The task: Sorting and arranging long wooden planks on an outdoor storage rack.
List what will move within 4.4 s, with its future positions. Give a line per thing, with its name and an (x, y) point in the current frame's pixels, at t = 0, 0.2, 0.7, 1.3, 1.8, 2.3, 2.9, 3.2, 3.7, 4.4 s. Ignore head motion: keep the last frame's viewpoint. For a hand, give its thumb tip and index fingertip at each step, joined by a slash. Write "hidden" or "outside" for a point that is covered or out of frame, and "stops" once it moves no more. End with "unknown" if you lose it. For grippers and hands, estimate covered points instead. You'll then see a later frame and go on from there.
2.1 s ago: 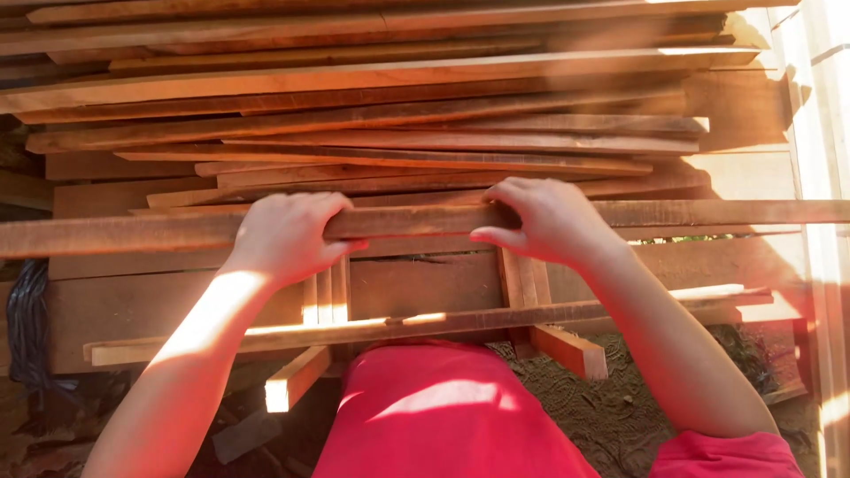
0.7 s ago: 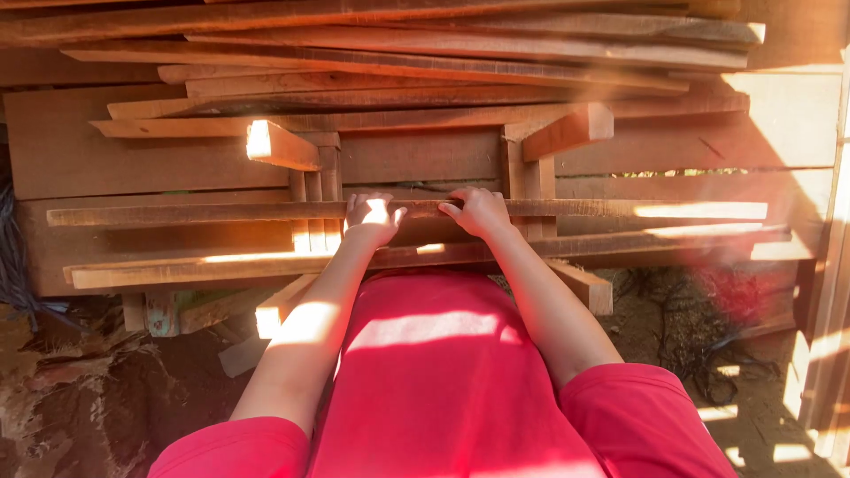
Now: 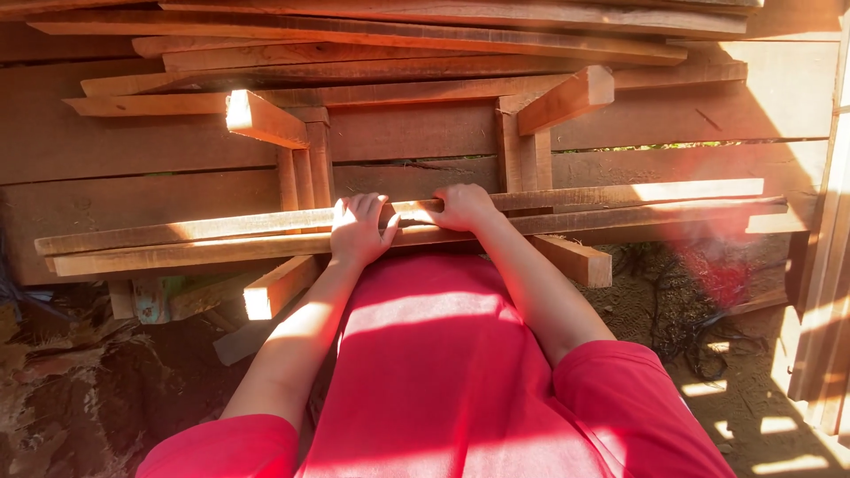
left hand: (396, 219)/(384, 197) (395, 219)/(383, 191) (397, 218)/(384, 190) (400, 205)/(381, 219) (403, 217)/(389, 215) (399, 246)/(402, 222) (400, 245)/(400, 222) (400, 244)/(401, 221) (400, 243)/(401, 218) (399, 241)/(395, 198)
right hand: (427, 213)/(438, 202) (425, 210)/(437, 193) (419, 195)/(434, 187) (430, 211)/(443, 212) (434, 215)/(444, 213) (433, 212)/(442, 210) (434, 214)/(442, 213) (436, 212)/(441, 210) (435, 209)/(442, 210) (432, 205)/(441, 207)

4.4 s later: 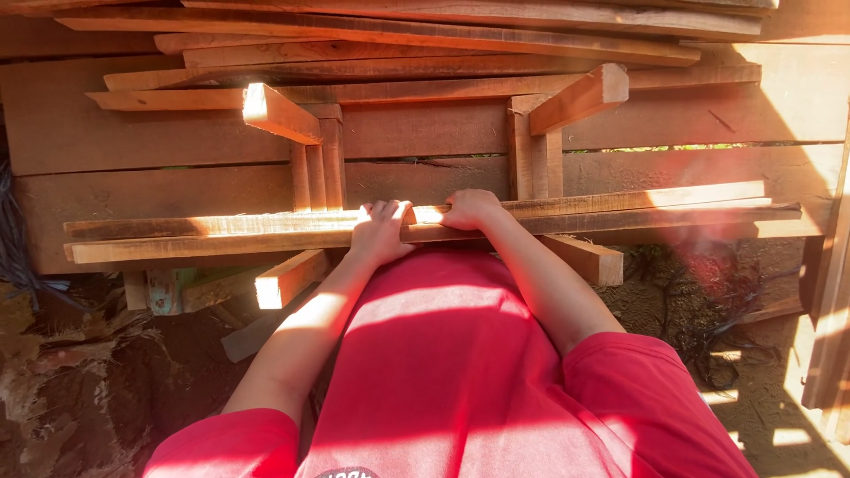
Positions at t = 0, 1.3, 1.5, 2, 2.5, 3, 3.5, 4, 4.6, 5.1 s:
left hand: (410, 250)/(406, 207) outside outside outside outside outside outside outside outside outside
right hand: (443, 215)/(452, 217) outside outside unknown

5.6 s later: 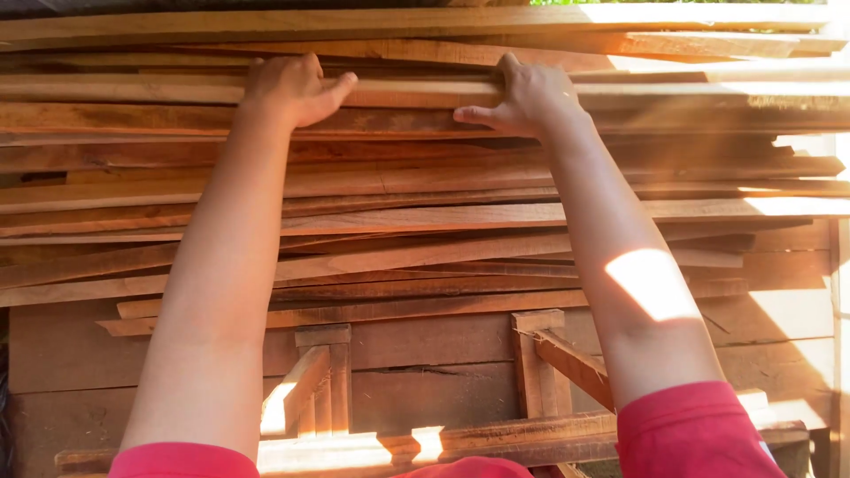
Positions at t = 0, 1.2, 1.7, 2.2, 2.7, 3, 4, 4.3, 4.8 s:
reddish-brown plank: hidden hidden hidden (384, 29) (384, 29) (384, 29) (400, 39) (399, 45) (381, 96)
extra-long pale plank: hidden (399, 78) (399, 78) (399, 78) (399, 78) (399, 78) (403, 65) (400, 67) (376, 133)
long cream-colored plank: (425, 93) (405, 122) (403, 133) (391, 131) (391, 131) (391, 131) (391, 131) (391, 131) hidden
yellowish plank: (425, 23) (425, 23) (425, 23) (425, 23) outside (392, 1) (407, 27) (407, 27) hidden
orange-brown plank with dark marks: hidden hidden hidden hidden hidden hidden (403, 50) (402, 56) (385, 117)
left hand: (355, 75)/(310, 80) (340, 164)/(303, 116) (320, 100)/(294, 66) (315, 25)/outside (332, 33)/outside (321, 50)/outside (346, 94)/(303, 41) (356, 97)/(310, 45) (355, 154)/(305, 82)
right hand: (454, 118)/(510, 76) (485, 155)/(518, 104) (498, 110)/(530, 137) (484, 15)/outside (498, 11)/outside (499, 33)/outside (470, 86)/(522, 40) (464, 89)/(508, 49) (491, 135)/(523, 85)

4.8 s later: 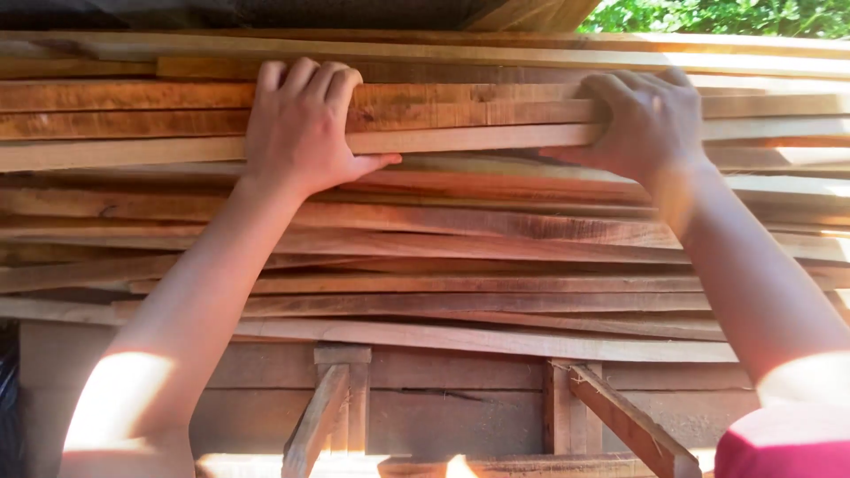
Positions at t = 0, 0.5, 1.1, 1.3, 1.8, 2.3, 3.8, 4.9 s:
reddish-brown plank: (432, 96) (472, 173) (478, 162) (478, 162) (481, 156) (479, 219) (446, 413) (454, 427)
extra-long pale plank: (432, 139) (460, 207) (442, 353) stops
orange-brown plank with dark marks: (432, 117) (467, 189) (466, 181) (460, 186) (463, 208) (463, 208) hidden hidden
left hand: (397, 154)/(353, 77) (411, 236)/(384, 159) (393, 203)/(382, 166) (396, 202)/(380, 172) (387, 159)/(356, 110) (389, 221)/(348, 192) (424, 435)/(422, 410) (433, 429)/(424, 400)
right hand: (544, 143)/(586, 92) (540, 244)/(559, 162) (522, 220)/(558, 170) (521, 222)/(560, 187) (549, 178)/(589, 127) (559, 241)/(586, 217) (480, 421)/(480, 393) (465, 444)/(479, 420)

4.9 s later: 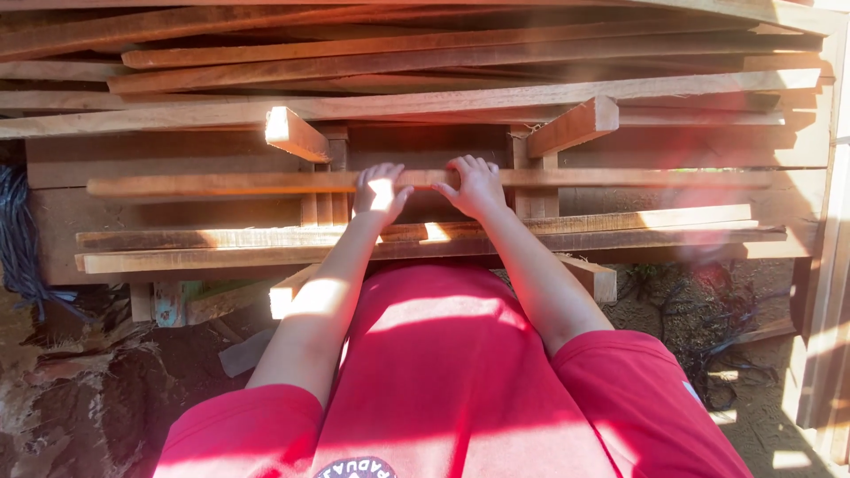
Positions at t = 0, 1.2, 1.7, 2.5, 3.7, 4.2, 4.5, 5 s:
reddish-brown plank: (428, 179) (434, 204) (411, 176) (423, 217) (428, 215) stops
extra-long pale plank: (405, 104) (405, 104) (405, 104) (405, 104) (405, 104) (405, 104) (405, 104) (423, 54)
left hand: (411, 191)/(401, 168) (418, 264)/(420, 229) (424, 262)/(426, 231) (422, 267)/(426, 227) (424, 265)/(424, 226) (431, 240)/(417, 207) (417, 167)/(407, 173) (375, 70)/(370, 52)
right hand: (437, 186)/(449, 169) (435, 209)/(451, 199) (446, 177)/(448, 164) (439, 227)/(454, 218) (432, 218)/(457, 216) (433, 218)/(459, 217) (439, 156)/(454, 152) (457, 60)/(466, 37)

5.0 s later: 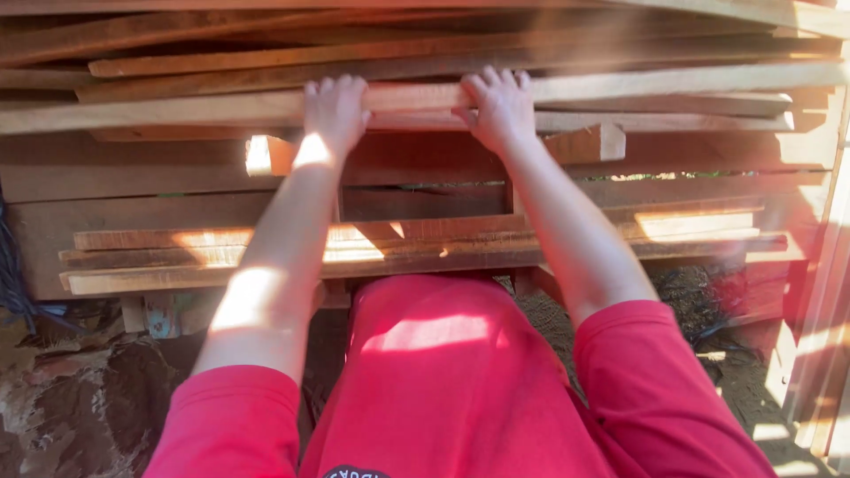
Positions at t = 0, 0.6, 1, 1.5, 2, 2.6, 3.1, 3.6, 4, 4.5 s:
extra-long pale plank: (418, 97) (438, 204) (437, 225) (424, 207) (423, 222) (423, 219) (420, 221) (418, 229) (416, 229) (413, 218)
left hand: (364, 113)/(359, 93) (413, 259)/(403, 219) (427, 269)/(421, 236) (410, 227)/(413, 204) (414, 224)/(416, 214) (421, 296)/(419, 279) (421, 282)/(417, 280) stops
right hand: (456, 109)/(467, 83) (461, 260)/(508, 223) (471, 262)/(487, 237) (442, 223)/(446, 203) (439, 235)/(450, 224) (440, 243)/(454, 223) (427, 235)/(445, 221) (427, 244)/(443, 226) (428, 243)/(446, 225) (425, 247)/(444, 236)

